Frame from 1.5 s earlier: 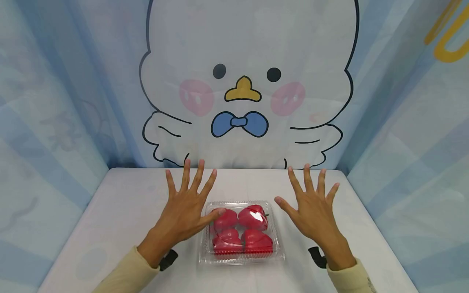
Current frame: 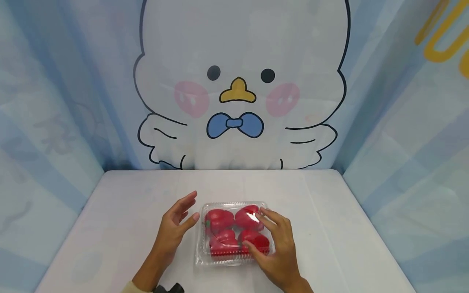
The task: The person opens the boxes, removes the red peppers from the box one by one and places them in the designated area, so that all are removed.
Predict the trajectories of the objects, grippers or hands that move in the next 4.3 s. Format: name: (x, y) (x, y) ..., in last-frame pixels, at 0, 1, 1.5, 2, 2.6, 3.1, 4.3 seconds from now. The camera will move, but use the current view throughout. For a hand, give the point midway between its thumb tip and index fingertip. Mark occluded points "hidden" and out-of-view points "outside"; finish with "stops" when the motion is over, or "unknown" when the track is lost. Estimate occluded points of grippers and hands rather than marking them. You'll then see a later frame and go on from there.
left hand: (200, 202) (202, 221) (202, 223) (201, 223) (200, 224) (203, 229) (207, 228)
right hand: (252, 227) (237, 263) (237, 263) (239, 259) (237, 255) (239, 250) (244, 220)

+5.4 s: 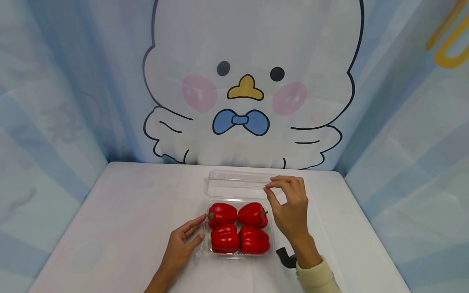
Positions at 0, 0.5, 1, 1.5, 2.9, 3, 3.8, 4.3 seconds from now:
right hand: (267, 187) (277, 180) (275, 181) (273, 186) (268, 190) (269, 189) (261, 203) (252, 221)

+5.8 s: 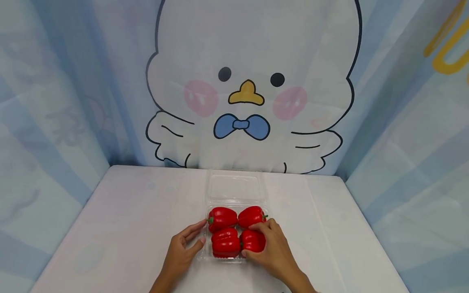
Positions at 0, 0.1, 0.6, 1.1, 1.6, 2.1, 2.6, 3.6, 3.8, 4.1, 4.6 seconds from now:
red bell pepper: (254, 243) (255, 242) (256, 241) (256, 237) (256, 231) (257, 213) (260, 200) (275, 194) (277, 195) (280, 197) (282, 200)
right hand: (246, 239) (247, 238) (250, 233) (251, 229) (251, 223) (254, 207) (257, 195) (273, 188) (276, 188) (279, 190) (281, 193)

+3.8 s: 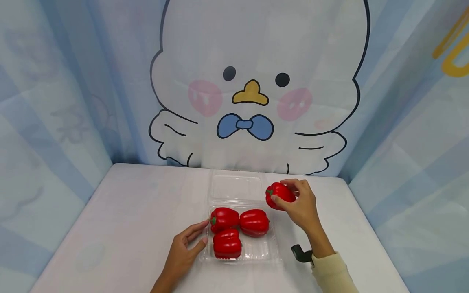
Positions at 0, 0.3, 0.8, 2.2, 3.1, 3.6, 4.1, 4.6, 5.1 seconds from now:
red bell pepper: (280, 196) (282, 199) (285, 201) (285, 210) stops
right hand: (279, 189) (282, 191) (284, 194) (283, 202) (277, 201) (271, 208) (267, 212) (263, 216) (253, 221)

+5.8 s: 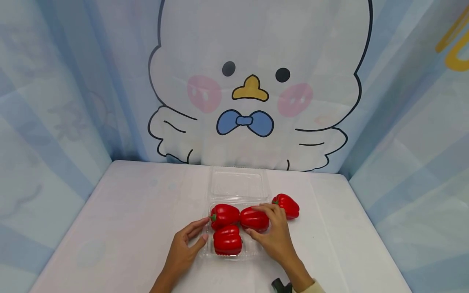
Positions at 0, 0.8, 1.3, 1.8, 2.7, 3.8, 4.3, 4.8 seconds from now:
red bell pepper: (254, 219) (256, 220) (262, 213) (270, 210) (282, 216) (294, 224) (296, 228) (299, 232)
right hand: (251, 218) (255, 218) (262, 213) (271, 211) (282, 214) (294, 220) (297, 224) (299, 229)

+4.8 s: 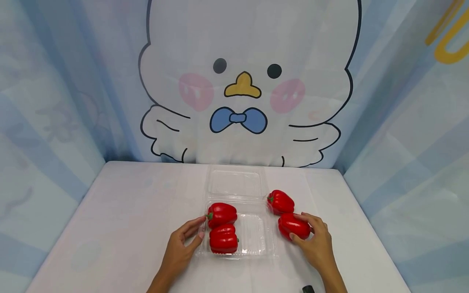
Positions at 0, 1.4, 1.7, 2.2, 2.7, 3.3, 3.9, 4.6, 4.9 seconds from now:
right hand: (294, 225) (280, 212) (270, 211) (257, 214) (246, 215) (232, 216) (224, 215) (217, 211) (219, 210)

